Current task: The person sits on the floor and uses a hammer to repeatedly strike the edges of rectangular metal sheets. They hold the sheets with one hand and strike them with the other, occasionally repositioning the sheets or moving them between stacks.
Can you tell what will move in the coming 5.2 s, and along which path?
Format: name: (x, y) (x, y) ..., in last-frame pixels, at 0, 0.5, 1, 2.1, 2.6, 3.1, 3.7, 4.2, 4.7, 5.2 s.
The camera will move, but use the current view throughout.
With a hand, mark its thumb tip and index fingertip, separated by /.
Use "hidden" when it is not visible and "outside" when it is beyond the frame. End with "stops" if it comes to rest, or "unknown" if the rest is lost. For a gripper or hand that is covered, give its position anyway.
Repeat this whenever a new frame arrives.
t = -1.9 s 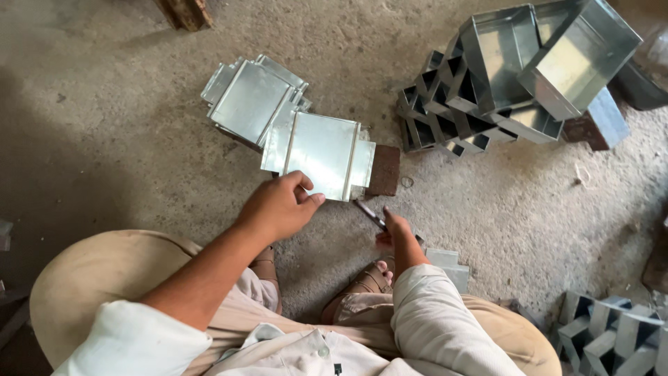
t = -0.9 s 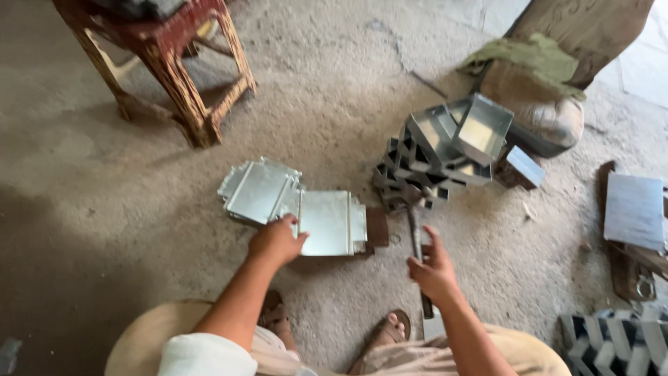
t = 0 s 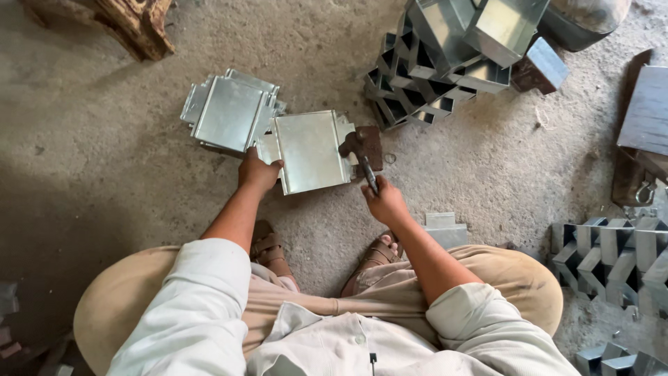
notched rectangular metal sheet: (310, 151) (304, 168) (307, 169) (305, 167) (305, 166) (306, 163) stops
ball-peen hammer: (362, 159) (362, 139) (352, 134) (350, 135) (360, 129) (379, 117) (368, 124) (383, 121) (409, 108) (417, 95)
left hand: (281, 163)/(260, 151) (279, 170)/(243, 152) (283, 175)/(246, 159) (280, 171)/(241, 143) stops
right hand: (366, 187)/(374, 184) (369, 172)/(374, 171) (366, 165)/(372, 157) (365, 175)/(374, 164) (368, 170)/(372, 160) (372, 158)/(378, 152) (366, 166)/(370, 163) (374, 164)/(385, 152) (385, 154)/(391, 151) (386, 146)/(395, 143)

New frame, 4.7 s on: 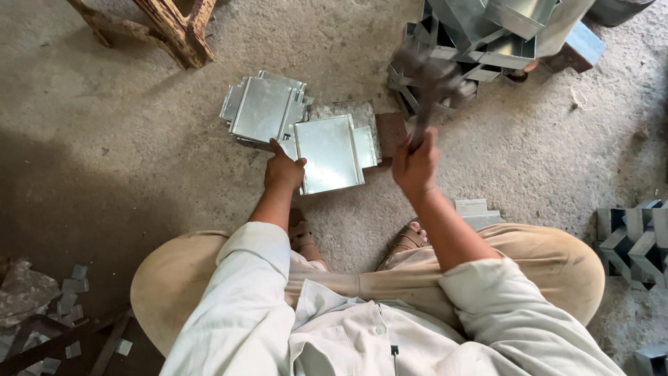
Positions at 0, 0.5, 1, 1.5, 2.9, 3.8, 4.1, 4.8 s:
ball-peen hammer: (428, 96) (435, 83) (441, 69) (418, 72) (367, 123) (427, 87) (363, 123) (388, 77)
right hand: (405, 144)/(412, 141) (406, 136)/(414, 133) (413, 131)/(418, 130) (405, 139)/(411, 134) (388, 162)/(391, 150) (398, 124)/(405, 118) (378, 156)/(382, 144) (395, 124)/(391, 137)

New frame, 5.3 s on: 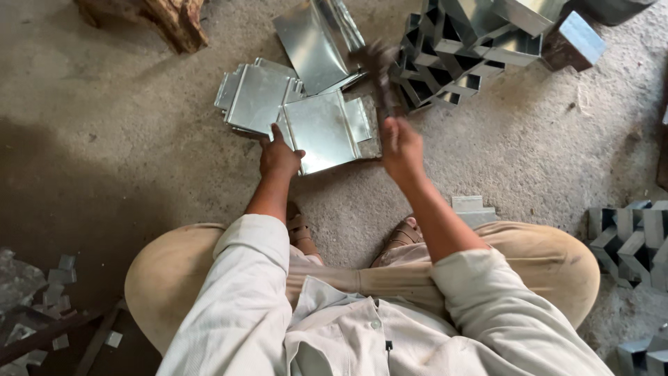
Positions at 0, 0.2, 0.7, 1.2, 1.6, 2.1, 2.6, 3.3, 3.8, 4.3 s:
ball-peen hammer: (380, 79) (426, 79) (427, 59) (397, 60) (370, 105) (364, 121) (362, 131) (367, 100) (367, 119) (361, 132)
right hand: (388, 123)/(385, 139) (415, 113)/(404, 128) (408, 119)/(403, 125) (402, 118)/(398, 132) (379, 137)/(387, 149) (376, 149)/(386, 157) (378, 153)/(383, 158) (379, 135)/(387, 146) (379, 147)/(388, 158) (375, 156)/(384, 163)

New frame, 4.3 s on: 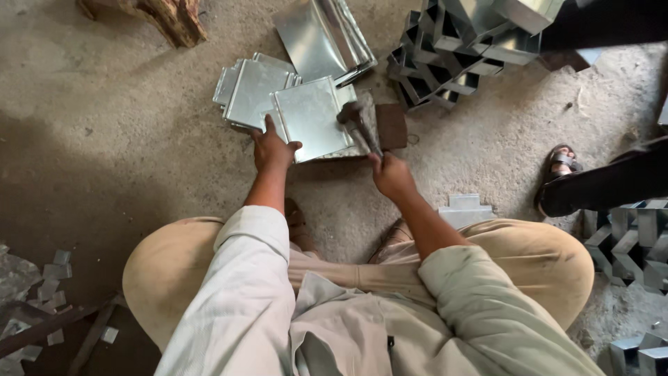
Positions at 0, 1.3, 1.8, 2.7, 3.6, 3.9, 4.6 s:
ball-peen hammer: (360, 126) (374, 95) (367, 121) (442, 104) (389, 121) (375, 148) (365, 115)
left hand: (300, 146)/(265, 115) (299, 142)/(265, 114) (298, 139)/(265, 110) (298, 136)/(266, 111) (298, 135)/(265, 110) (295, 134)/(246, 113) (294, 145)/(257, 120)
right hand: (373, 151)/(382, 158) (386, 140)/(392, 150) (380, 153)/(389, 157) (410, 139)/(406, 146) (392, 158)/(399, 164) (389, 174)/(399, 180) (377, 145)/(388, 152)

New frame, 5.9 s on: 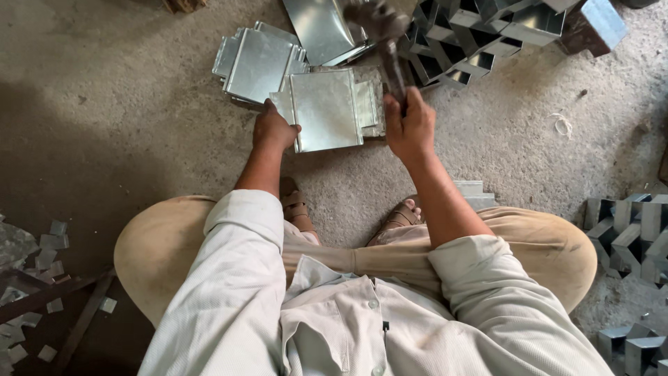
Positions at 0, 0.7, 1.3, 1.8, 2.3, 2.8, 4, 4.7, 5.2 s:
ball-peen hammer: (385, 47) (388, 69) (367, 105) (378, 103) (374, 99) (364, 104) (389, 87) (392, 93) (384, 109)
left hand: (299, 128)/(262, 98) (299, 128)/(262, 98) (346, 115)/(339, 101) (447, 315)/(462, 301) (488, 356)/(504, 322) (312, 169)/(296, 152) (288, 109)/(263, 93) (287, 110)/(259, 96) (284, 106)/(256, 91)
right hand: (391, 99)/(397, 107) (385, 112)/(392, 112) (378, 138)/(387, 138) (388, 137)/(396, 134) (380, 135)/(392, 134) (371, 139)/(377, 143) (388, 111)/(393, 97) (392, 116)/(400, 105) (388, 136)/(394, 124)

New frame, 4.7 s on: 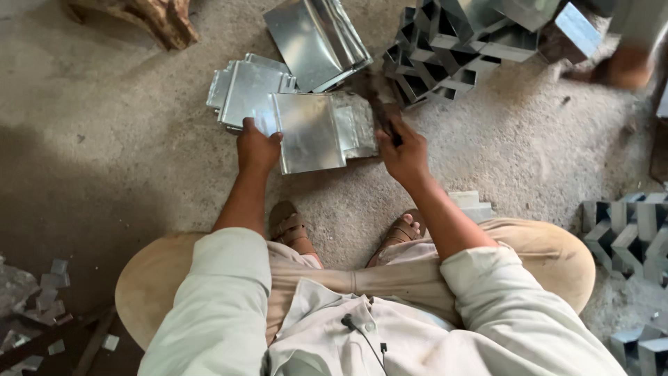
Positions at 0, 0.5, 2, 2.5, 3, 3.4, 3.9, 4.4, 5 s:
notched rectangular metal sheet: (308, 133) (308, 133) (321, 139) (302, 125) (306, 120) (311, 123) (315, 122) (317, 127) (317, 132)
ball-peen hammer: (381, 113) (374, 129) (386, 111) (437, 134) (418, 114) (408, 100) (368, 140) (360, 141) (372, 128)
left hand: (281, 136)/(254, 124) (278, 132)/(251, 120) (298, 154)/(269, 143) (285, 146)/(258, 150) (287, 144)/(256, 139) (291, 144)/(260, 132) (298, 141)/(260, 131) (296, 143)/(250, 118) (296, 143)/(253, 124)
right hand: (383, 135)/(389, 124) (380, 154)/(385, 142) (393, 141)/(397, 127) (411, 146)/(412, 144) (407, 138)/(407, 132) (405, 135)/(414, 121) (384, 154)/(386, 143) (372, 161)/(379, 152) (379, 153)/(388, 152)

